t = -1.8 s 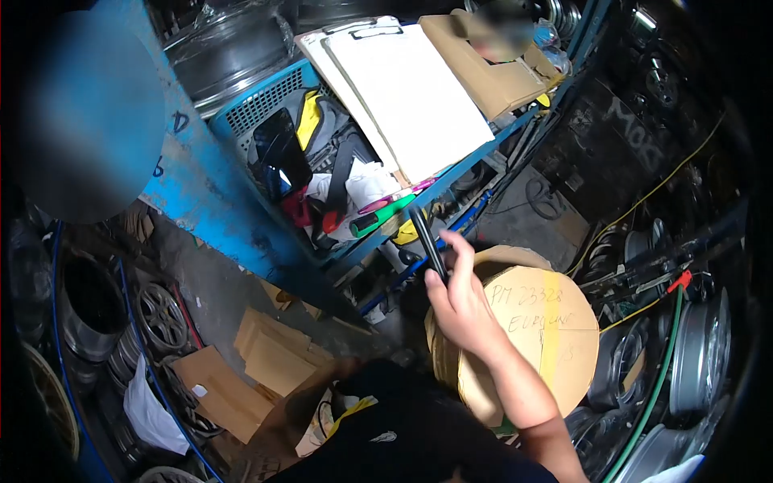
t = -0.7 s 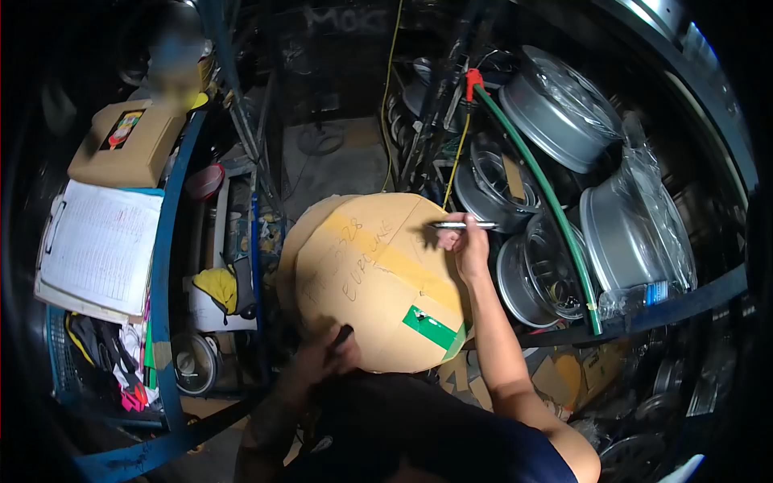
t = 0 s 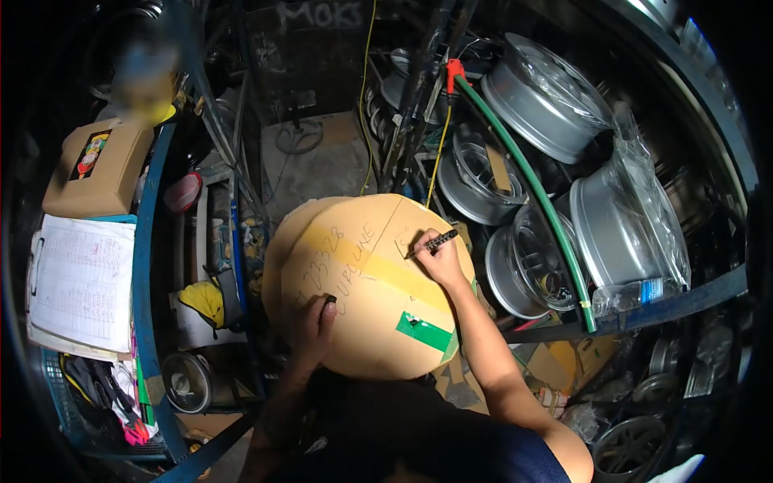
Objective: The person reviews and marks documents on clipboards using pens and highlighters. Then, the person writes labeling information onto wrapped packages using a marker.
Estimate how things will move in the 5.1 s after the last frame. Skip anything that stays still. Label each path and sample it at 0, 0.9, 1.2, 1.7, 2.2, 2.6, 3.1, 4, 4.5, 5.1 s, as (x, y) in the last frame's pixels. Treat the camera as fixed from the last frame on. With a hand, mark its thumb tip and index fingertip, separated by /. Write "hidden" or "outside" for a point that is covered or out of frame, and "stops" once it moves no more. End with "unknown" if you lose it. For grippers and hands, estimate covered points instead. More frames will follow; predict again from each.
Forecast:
black marker: (437, 242) (437, 235) (441, 227) (336, 306) (284, 344) (281, 327) (307, 454) (289, 448) (314, 469) hidden
top paper sheet of the clipboard: (82, 281) (82, 281) (82, 281) (82, 281) (82, 281) (82, 281) (82, 281) (51, 281) (41, 262) (52, 278)
black marker cap: (330, 301) (331, 301) (325, 300) (306, 338) (277, 368) (274, 361) hidden hidden hidden hidden
left hand: (331, 306)/(332, 308) (333, 307)/(331, 307) (328, 307)/(326, 303) (309, 347)/(313, 334) (273, 373)/(280, 362) (281, 366)/(281, 360) (307, 465)/(310, 459) (296, 462)/(302, 456) (314, 469)/(309, 457) (313, 443)/(309, 430)
right hand: (414, 248)/(418, 249) (418, 232)/(421, 238) (424, 224)/(426, 226) (315, 319)/(318, 313) (278, 375)/(268, 370) (269, 363)/(283, 364) (152, 279)/(153, 272) (42, 215)/(37, 212) (60, 233)/(43, 182) (65, 242)/(53, 200)

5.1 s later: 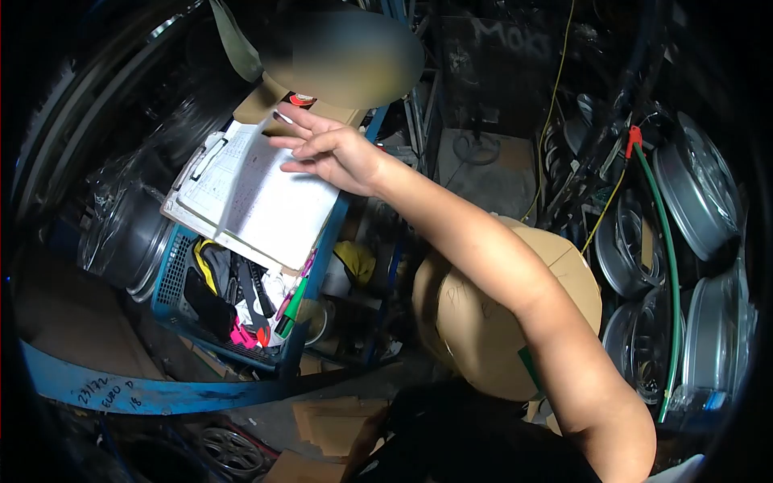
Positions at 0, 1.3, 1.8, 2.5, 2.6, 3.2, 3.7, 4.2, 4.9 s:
black marker: hidden hidden (410, 423) (450, 230) (472, 239) (502, 359) (525, 312) (627, 391) (614, 382)
round cardboard package wrapped in yellow tape: (507, 316) (534, 312) (544, 314) (527, 310) (531, 312) (562, 335) (612, 330) (609, 322) (615, 329)
top paper sheet of the clipboard: (245, 175) (271, 193) stops
left hand: (388, 418)/(391, 407) (444, 416)/(448, 414) (403, 427)/(404, 432) (458, 244)/(444, 248) (482, 249)/(464, 255) (509, 373)/(496, 376) (543, 315)/(535, 317) (597, 411)/(616, 376) (552, 335)/(553, 323)
right hand: (300, 153)/(283, 112) (600, 302)/(603, 286) (600, 298)/(601, 285) (591, 318)/(592, 309) (562, 349)/(561, 343) (609, 352)/(600, 347) (636, 317)/(635, 307) (628, 403)/(614, 398) (595, 381)/(605, 370)

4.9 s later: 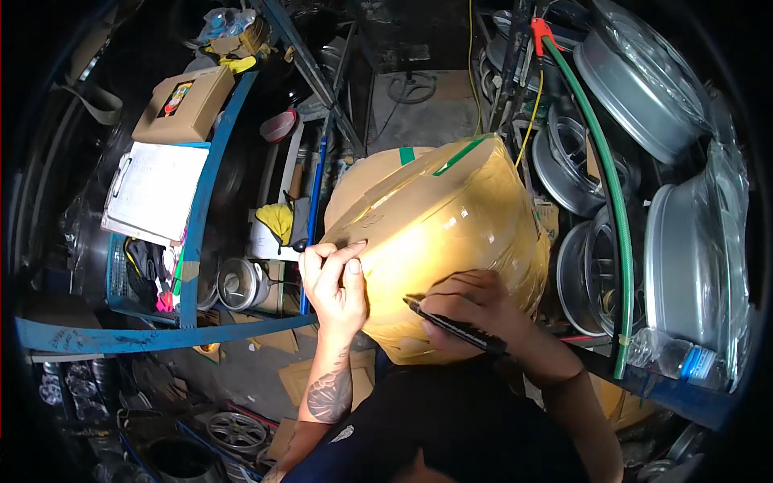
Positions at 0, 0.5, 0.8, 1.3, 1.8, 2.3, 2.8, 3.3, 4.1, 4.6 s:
black marker: (457, 326) (446, 328) (460, 327) (496, 326) (513, 322) (532, 295) (529, 263) (525, 289) (547, 279) (474, 372)
round cardboard package wrapped in yellow tape: (437, 248) (438, 252) (439, 251) (428, 248) (463, 248) (481, 245) (484, 248) (469, 252) (475, 261) (463, 269)
left hand: (357, 261)/(359, 246) (358, 266)/(362, 253) (365, 274)/(362, 262) (393, 296)/(359, 287) (387, 304)/(346, 288) (382, 300)/(341, 285) (367, 288)/(331, 275) (351, 299)/(316, 280) (357, 314)/(322, 289) (362, 312)/(328, 287)
right hand: (427, 321)/(426, 306) (420, 319)/(417, 304) (435, 320)/(433, 306) (458, 325)/(460, 313) (481, 310)/(486, 297) (497, 286)/(504, 277) (504, 269)/(502, 252) (494, 286)/(500, 273) (522, 269)/(529, 257) (450, 370)/(452, 357)

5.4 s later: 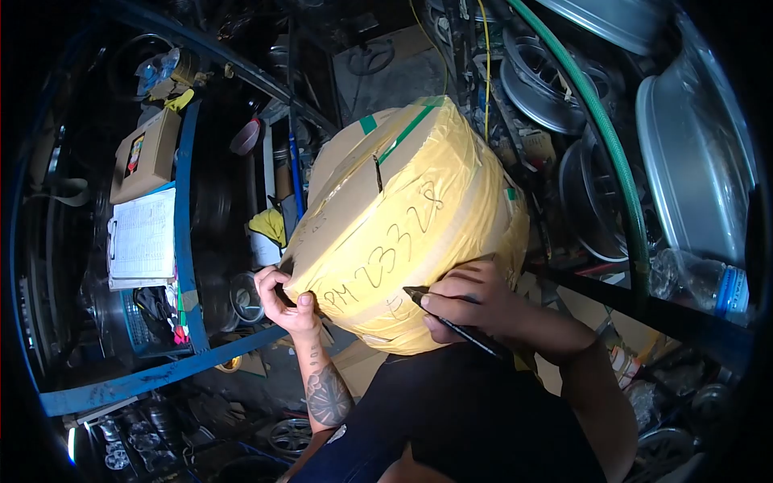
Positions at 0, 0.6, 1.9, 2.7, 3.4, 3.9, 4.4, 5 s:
black marker: (457, 326) (472, 312) (524, 218) (538, 180) (446, 266) (381, 281) hidden hidden
round cardboard package wrapped in yellow tape: (407, 229) (411, 230) (411, 230) (411, 229) (400, 220) (400, 220) (388, 221) (400, 227)
left hand: (309, 293)/(284, 277) (312, 296)/(285, 278) (308, 296)/(284, 279) (305, 292)/(282, 277) (368, 287)/(356, 253) (330, 317)/(295, 271) (158, 312)/(143, 320) (274, 238)/(251, 199)
right hand: (422, 326)/(426, 312) (446, 303)/(445, 295) (500, 218)/(502, 212) (518, 178)/(517, 180) (408, 292)/(406, 264) (362, 320)/(354, 294) (409, 221)/(400, 201) (487, 232)/(495, 209)

